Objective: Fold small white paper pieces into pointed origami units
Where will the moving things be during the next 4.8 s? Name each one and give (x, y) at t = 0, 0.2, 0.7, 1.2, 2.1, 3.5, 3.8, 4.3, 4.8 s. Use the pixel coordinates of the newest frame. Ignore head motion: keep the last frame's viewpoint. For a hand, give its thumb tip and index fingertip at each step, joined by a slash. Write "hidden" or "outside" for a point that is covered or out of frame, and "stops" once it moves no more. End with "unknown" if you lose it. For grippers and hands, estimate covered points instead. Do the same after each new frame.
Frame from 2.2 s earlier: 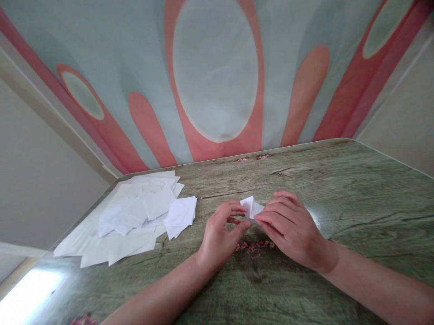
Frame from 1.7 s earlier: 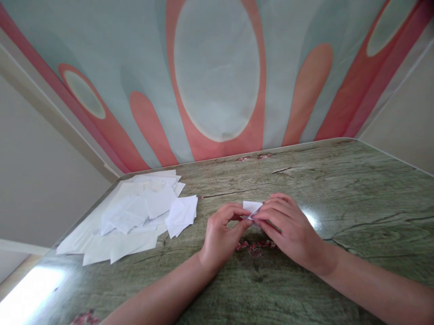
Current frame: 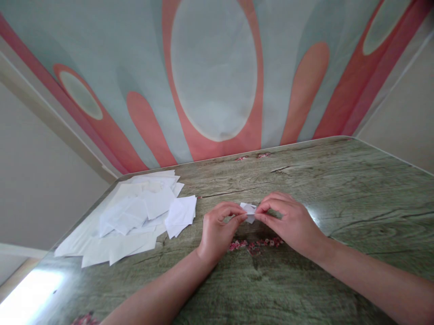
small folded white paper: (249, 212) (249, 214) (247, 216) (253, 227) (255, 224) (257, 237) (257, 240) (257, 242) (257, 237)
left hand: (246, 215)/(247, 217) (244, 213)/(243, 214) (242, 210)/(238, 211) (247, 217)/(245, 217) (254, 223)/(250, 209) (252, 221)/(249, 225) (253, 221)/(247, 229) (255, 224)/(250, 228) (253, 220)/(251, 225)
right hand: (256, 213)/(259, 218) (262, 205)/(259, 207) (256, 215)/(255, 216) (256, 217)/(250, 212) (254, 217)/(252, 212) (252, 220)/(252, 221) stops

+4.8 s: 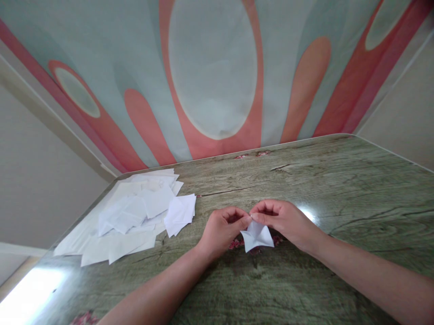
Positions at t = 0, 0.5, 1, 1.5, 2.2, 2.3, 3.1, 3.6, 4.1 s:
small folded white paper: (256, 236) (257, 238) (262, 235) (246, 217) (251, 217) (250, 217) (251, 218) (253, 222) (254, 225)
left hand: (252, 219)/(250, 224) (249, 219)/(249, 225) (253, 224)/(252, 226) (239, 209)/(237, 217) (245, 218)/(241, 214) (245, 217)/(240, 211) (251, 218)/(246, 221) (252, 217)/(245, 220) (249, 216)/(245, 216)
right hand: (253, 216)/(252, 218) (253, 216)/(251, 220) (256, 212)/(255, 219) (253, 222)/(253, 214) (258, 209)/(253, 201) (260, 207)/(254, 196) (258, 216)/(253, 217) stops

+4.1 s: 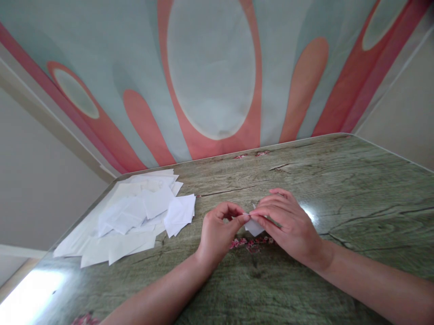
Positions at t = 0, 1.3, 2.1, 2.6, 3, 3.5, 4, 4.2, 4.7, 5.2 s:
small folded white paper: (254, 225) (244, 218) (252, 225) (247, 222) (247, 222) (247, 224) stops
left hand: (248, 216)/(244, 216) (236, 207)/(238, 204) (245, 221)/(246, 214) (245, 219)/(242, 214) (243, 218)/(241, 213) (244, 220)/(241, 217) (243, 221)/(238, 216) stops

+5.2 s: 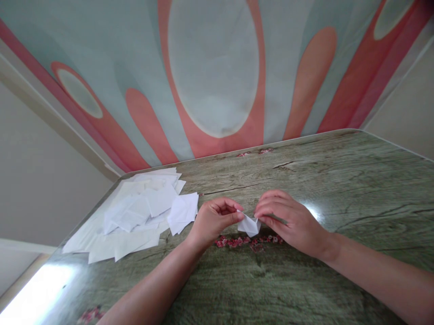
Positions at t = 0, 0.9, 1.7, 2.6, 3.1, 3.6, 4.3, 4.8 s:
left hand: (246, 217)/(241, 212) (245, 217)/(242, 213) (244, 214)/(241, 210) (243, 214)/(240, 213) (249, 216)/(247, 217) stops

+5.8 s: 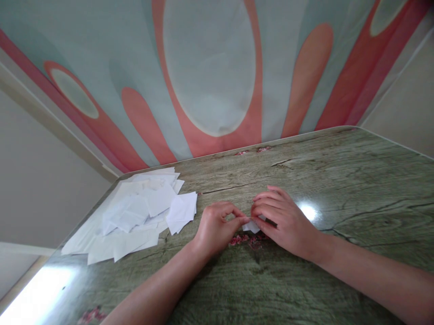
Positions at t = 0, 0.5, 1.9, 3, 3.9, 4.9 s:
small folded white paper: (252, 225) (251, 222) (247, 225) (250, 242) (257, 240) (246, 223)
left hand: (249, 219)/(246, 222) (241, 206)/(242, 208) (249, 214)/(248, 220) (252, 223)/(249, 228) (254, 229)/(248, 214) (249, 214)/(247, 209)

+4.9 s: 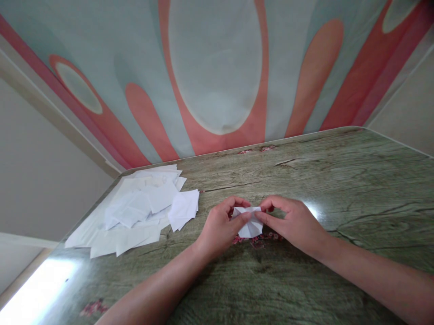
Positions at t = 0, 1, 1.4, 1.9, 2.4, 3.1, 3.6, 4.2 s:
small folded white paper: (249, 222) (255, 234) (257, 240) (258, 242) (257, 242) (256, 241) (257, 243) (258, 245)
left hand: (252, 213)/(250, 208) (254, 211)/(251, 218) (253, 212)/(251, 221) (256, 216)/(251, 222) (256, 215)/(252, 221) (256, 217)/(251, 223) (257, 223)/(253, 226) (251, 229)/(252, 232)
right hand: (258, 213)/(261, 218) (255, 216)/(256, 221) (254, 220)/(257, 225) (255, 219)/(259, 228) (255, 218)/(259, 226) (256, 216)/(256, 221) (257, 218)/(257, 223) (256, 222)/(257, 227)

